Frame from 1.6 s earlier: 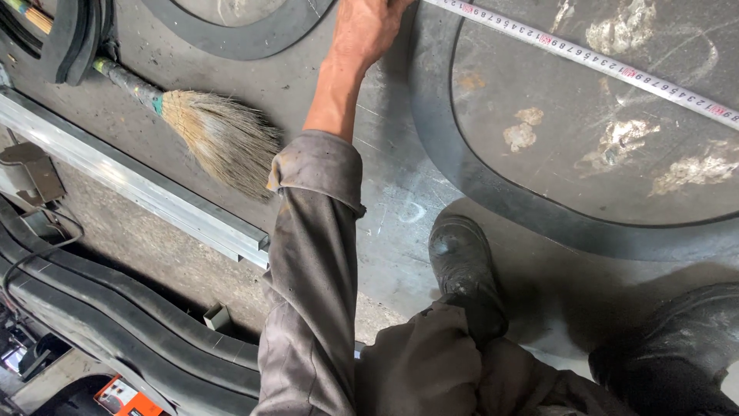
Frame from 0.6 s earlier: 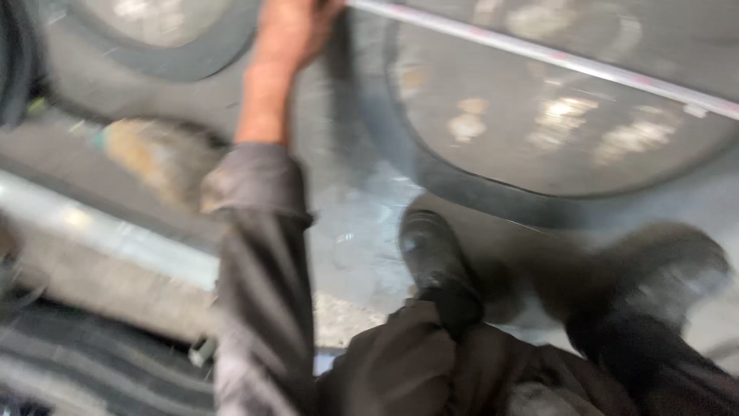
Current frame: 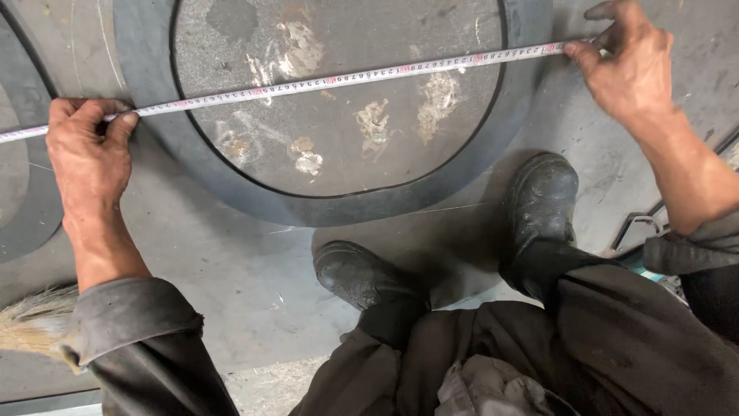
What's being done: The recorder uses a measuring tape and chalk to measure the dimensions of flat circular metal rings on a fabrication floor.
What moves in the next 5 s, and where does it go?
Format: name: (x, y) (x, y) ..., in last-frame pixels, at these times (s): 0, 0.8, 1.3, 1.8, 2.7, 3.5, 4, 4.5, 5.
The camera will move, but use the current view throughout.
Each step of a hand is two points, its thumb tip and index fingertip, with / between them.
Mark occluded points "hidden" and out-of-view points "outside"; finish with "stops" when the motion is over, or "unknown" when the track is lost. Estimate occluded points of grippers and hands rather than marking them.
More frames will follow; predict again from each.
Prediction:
white measuring tape strip: (329, 82) (301, 90) (288, 97) (295, 100) (274, 92) (406, 35) (409, 47) (407, 55) (406, 57)
left hand: (134, 121)/(123, 109) (123, 128)/(112, 111) (126, 121)/(113, 114) (126, 121)/(112, 118) (125, 131)/(112, 121) (215, 97)/(205, 89) (227, 110)/(218, 100) (230, 114)/(221, 107) (231, 116)/(222, 109)
right hand: (568, 51)/(586, 27) (401, 120)/(388, 81) (309, 148)/(278, 109) (226, 156)/(173, 116) (368, 91)/(368, 61) (498, 67)/(504, 61) (519, 50)/(530, 53) stops

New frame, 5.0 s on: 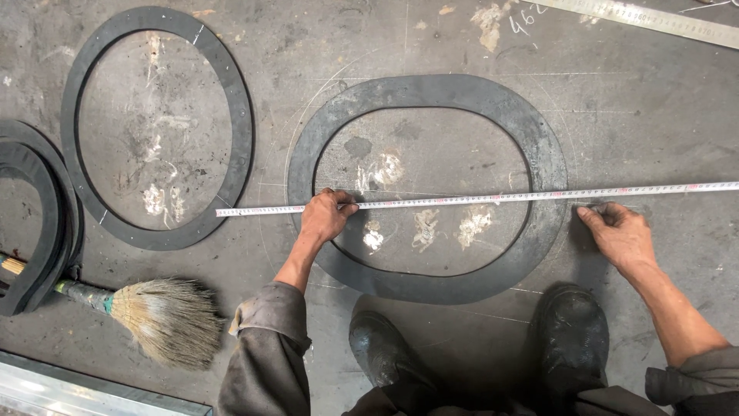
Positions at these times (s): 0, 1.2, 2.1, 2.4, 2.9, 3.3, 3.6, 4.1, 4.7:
white measuring tape strip: (485, 199) (466, 197) (464, 197) (465, 197) (465, 199) (467, 202) (466, 192) (463, 193) (454, 198)
right hand: (581, 213)/(592, 218) (578, 212)/(592, 214) (579, 213)/(593, 215) (581, 213)/(596, 215) (581, 217)/(597, 219) (591, 222)/(606, 227) (605, 214)/(618, 218) (573, 211)/(592, 183) (533, 221)/(543, 191)

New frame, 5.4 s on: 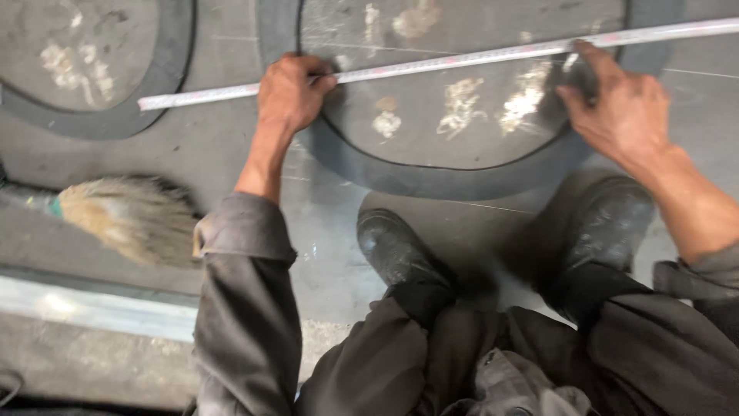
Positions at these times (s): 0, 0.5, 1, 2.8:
white measuring tape strip: (462, 60) (461, 58) (461, 59) (416, 57)
left hand: (333, 82)/(328, 73) (335, 83)/(327, 72) (348, 83)/(343, 75) (239, 61)/(226, 49)
right hand: (565, 89)/(587, 40) (543, 93)/(562, 48) (467, 108)/(464, 60) unknown

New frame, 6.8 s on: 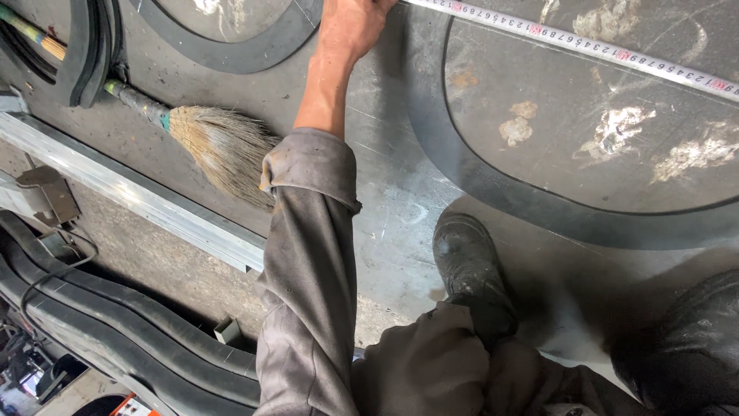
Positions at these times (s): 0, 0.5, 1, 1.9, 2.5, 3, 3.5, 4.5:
white measuring tape strip: hidden hidden (562, 48) (579, 72) (543, 111) (523, 110) (551, 72) (612, 70)

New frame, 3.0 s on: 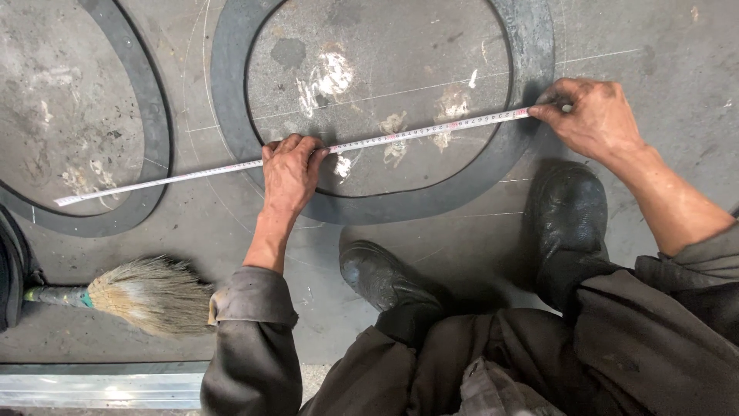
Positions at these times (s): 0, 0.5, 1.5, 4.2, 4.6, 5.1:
white measuring tape strip: (341, 148) (341, 114) (377, 94) (382, 92) (378, 98) (375, 98)
white chalk stick: (566, 107) (657, 43) outside hidden (732, 24) (710, 22)
left hand: (326, 151)/(320, 148) (302, 145)/(297, 143) (336, 151)/(333, 149) stops
right hand: (533, 113)/(546, 105) (651, 58)/(651, 33) (691, 5)/outside outside (736, 40)/outside (717, 34)/(715, 21)

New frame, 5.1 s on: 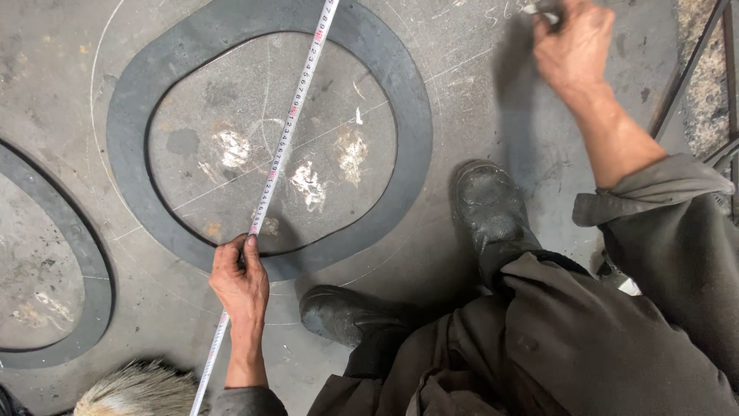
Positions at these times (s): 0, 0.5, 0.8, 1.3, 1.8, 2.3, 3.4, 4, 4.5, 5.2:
white chalk stick: (539, 13) (503, 44) (518, 33) (577, 7) (554, 18) (533, 28) (544, 45) (550, 36) (591, 9) (580, 10)
right hand: (549, 22)/(543, 11) (514, 42)/(508, 36) (526, 35)/(521, 28) (577, 14)/outside (580, 11)/outside (536, 32)/(534, 26) (542, 48)/(544, 40) (547, 38)/(552, 30) (589, 17)/(596, 3) (567, 5)/outside

